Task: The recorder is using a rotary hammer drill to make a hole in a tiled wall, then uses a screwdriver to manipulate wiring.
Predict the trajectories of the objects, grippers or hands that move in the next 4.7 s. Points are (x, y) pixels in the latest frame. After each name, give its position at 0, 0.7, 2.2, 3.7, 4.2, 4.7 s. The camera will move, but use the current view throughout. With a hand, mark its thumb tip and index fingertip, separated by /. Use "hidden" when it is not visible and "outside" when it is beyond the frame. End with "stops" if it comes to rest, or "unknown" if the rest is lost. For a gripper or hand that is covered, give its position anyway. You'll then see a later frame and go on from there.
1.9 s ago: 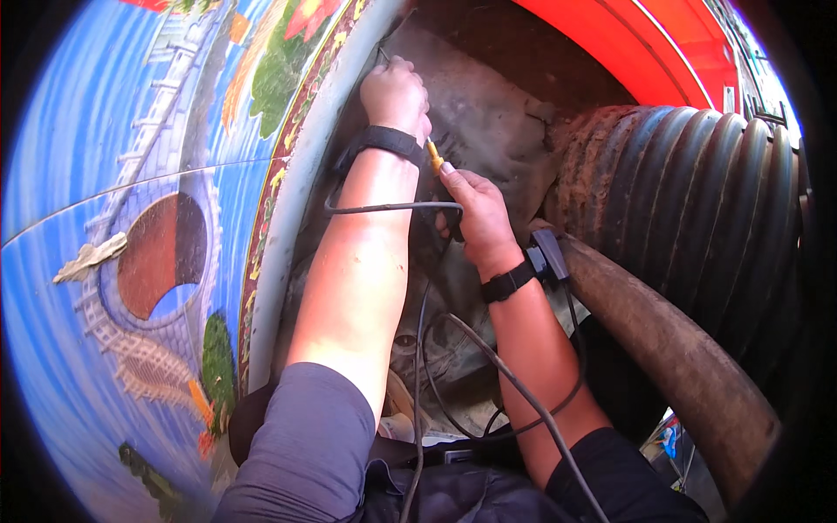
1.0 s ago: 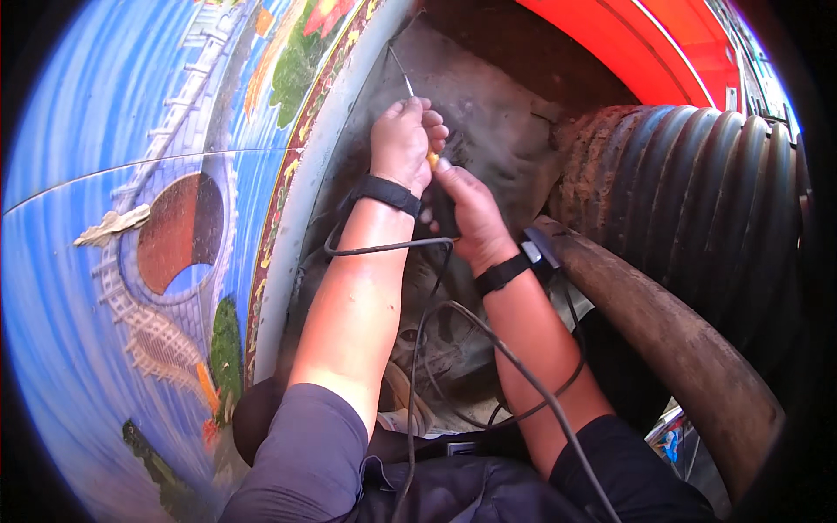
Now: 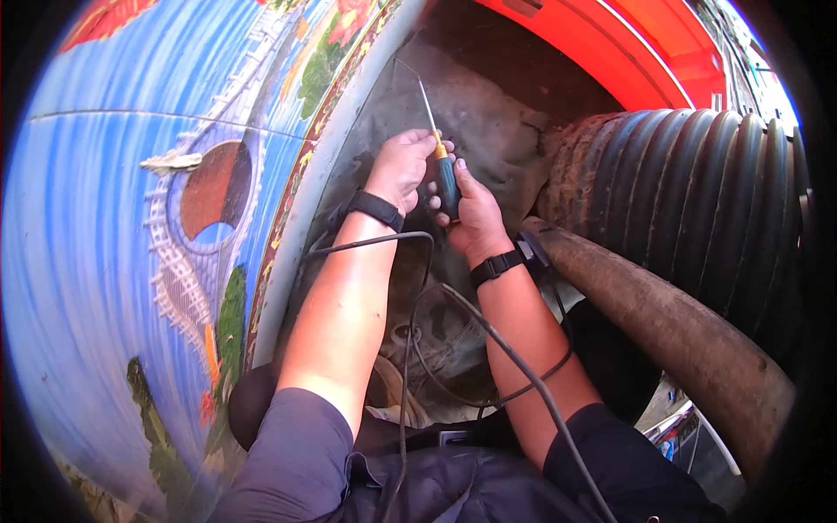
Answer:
screwdriver with teal and yellow handle: (439, 145) (436, 150) (433, 138) (436, 128) (437, 124) (443, 123)
left hand: (430, 131)/(438, 133) (436, 136)/(440, 142) (456, 148)/(455, 149) (422, 242)/(410, 220) (436, 303)/(426, 279) (440, 314)/(429, 289)
right hand: (457, 162)/(441, 170) (460, 167)/(445, 175) (467, 169)/(451, 173) (469, 163)/(462, 166) (468, 155)/(463, 158) (479, 147)/(468, 153)

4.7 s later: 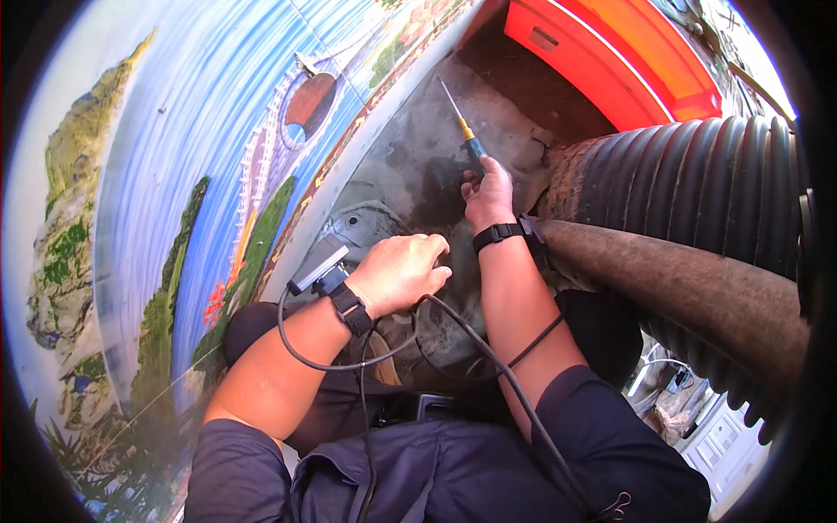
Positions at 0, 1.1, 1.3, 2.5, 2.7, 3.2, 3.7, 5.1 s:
left hand: (444, 273)/(437, 252) (443, 301)/(441, 280) (442, 301)/(441, 280) (434, 310)/(438, 284) stops

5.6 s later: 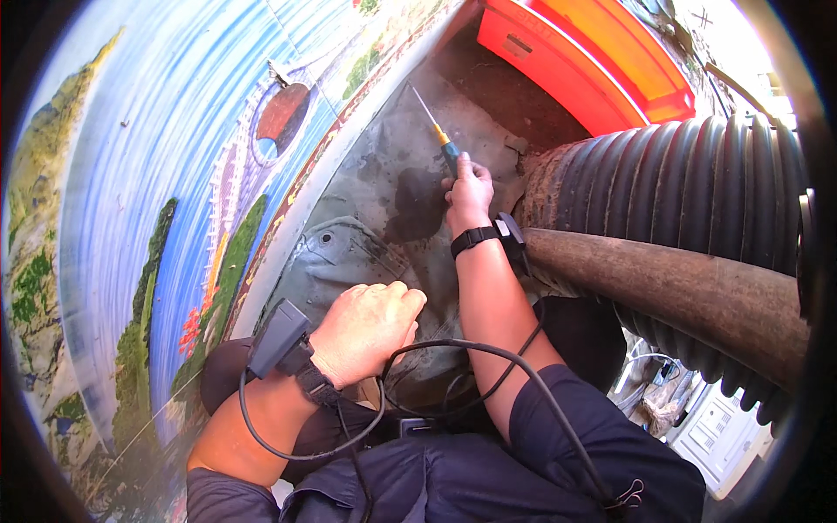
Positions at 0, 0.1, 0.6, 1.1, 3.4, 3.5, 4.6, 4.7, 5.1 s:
right hand: (461, 154)/(458, 164) (460, 155)/(448, 168) (458, 153)/(442, 168) (450, 156)/(447, 166) (446, 151)/(442, 163) (448, 151)/(435, 164) (445, 151)/(446, 159) (450, 151)/(454, 157) (442, 149)/(442, 158)

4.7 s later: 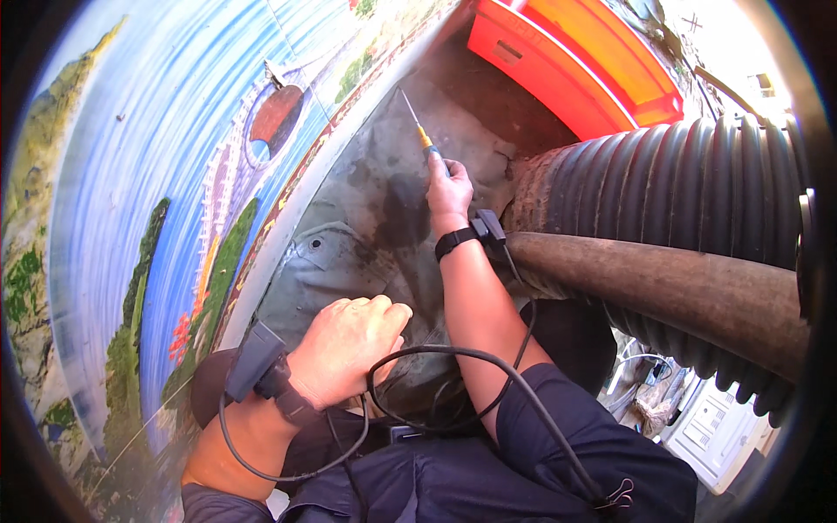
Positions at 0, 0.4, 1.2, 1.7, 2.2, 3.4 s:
screwdriver with teal and yellow handle: (424, 137) (416, 139) (442, 181) (426, 199) (429, 218) (505, 321)
right hand: (433, 157)/(436, 163) (425, 155)/(425, 165) (433, 194)/(432, 207) (423, 215)/(431, 224) (425, 243)/(435, 252) (523, 346)/(520, 362)

